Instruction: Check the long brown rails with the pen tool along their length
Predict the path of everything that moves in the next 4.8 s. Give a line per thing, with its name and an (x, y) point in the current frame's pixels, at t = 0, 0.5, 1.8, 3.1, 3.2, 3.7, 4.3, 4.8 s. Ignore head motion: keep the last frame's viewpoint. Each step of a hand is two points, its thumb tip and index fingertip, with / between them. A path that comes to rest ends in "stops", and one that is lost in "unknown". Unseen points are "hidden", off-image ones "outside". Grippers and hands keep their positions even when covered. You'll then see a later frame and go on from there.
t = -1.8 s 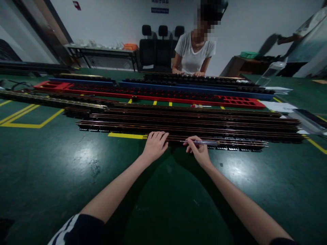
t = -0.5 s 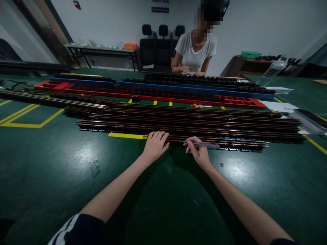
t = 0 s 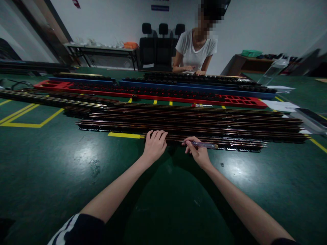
bunch of long brown rails: (206, 143) (199, 142) (196, 143) (196, 143) (196, 143) (196, 143) (193, 142) (184, 141)

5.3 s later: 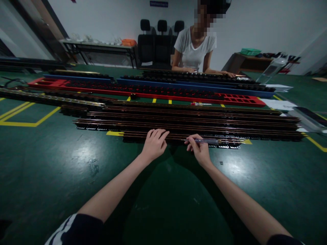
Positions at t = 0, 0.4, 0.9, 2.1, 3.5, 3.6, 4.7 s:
bunch of long brown rails: (183, 140) (183, 140) (183, 140) (183, 140) (180, 139) (179, 139) (169, 139)

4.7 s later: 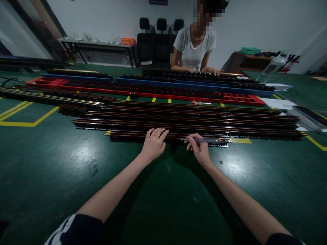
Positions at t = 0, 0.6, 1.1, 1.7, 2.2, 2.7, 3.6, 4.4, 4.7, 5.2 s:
bunch of long brown rails: (169, 138) (169, 138) (169, 138) (169, 138) (169, 138) (168, 138) (157, 137) stops

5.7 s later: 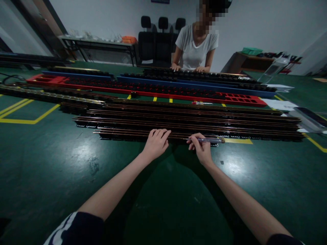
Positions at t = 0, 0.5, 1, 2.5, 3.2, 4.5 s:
bunch of long brown rails: (158, 137) (158, 137) (158, 137) (158, 137) (158, 137) (149, 136)

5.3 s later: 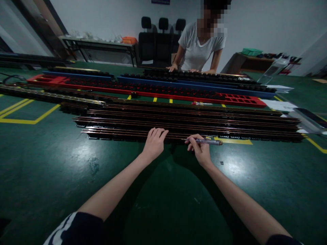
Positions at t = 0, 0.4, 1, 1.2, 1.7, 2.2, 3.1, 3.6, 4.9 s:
bunch of long brown rails: (145, 135) (144, 136) (144, 136) (144, 136) (141, 136) (140, 136) (137, 136) (133, 135) (133, 135)
left hand: (160, 138)/(168, 132) (162, 139)/(168, 132) (168, 139)/(168, 131) (169, 140)/(167, 131) (168, 139)/(165, 131) (166, 139)/(167, 131) (164, 138)/(167, 131) (161, 139)/(167, 131) (161, 138)/(167, 132)

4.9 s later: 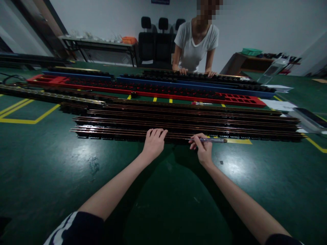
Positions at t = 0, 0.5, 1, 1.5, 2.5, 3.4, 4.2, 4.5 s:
bunch of long brown rails: (133, 135) (133, 135) (133, 135) (129, 135) (129, 135) (122, 134) stops
left hand: (161, 138)/(167, 131) (160, 138)/(167, 131) (160, 138)/(167, 131) (159, 138)/(166, 131) (168, 139)/(166, 131) (163, 137)/(166, 131) stops

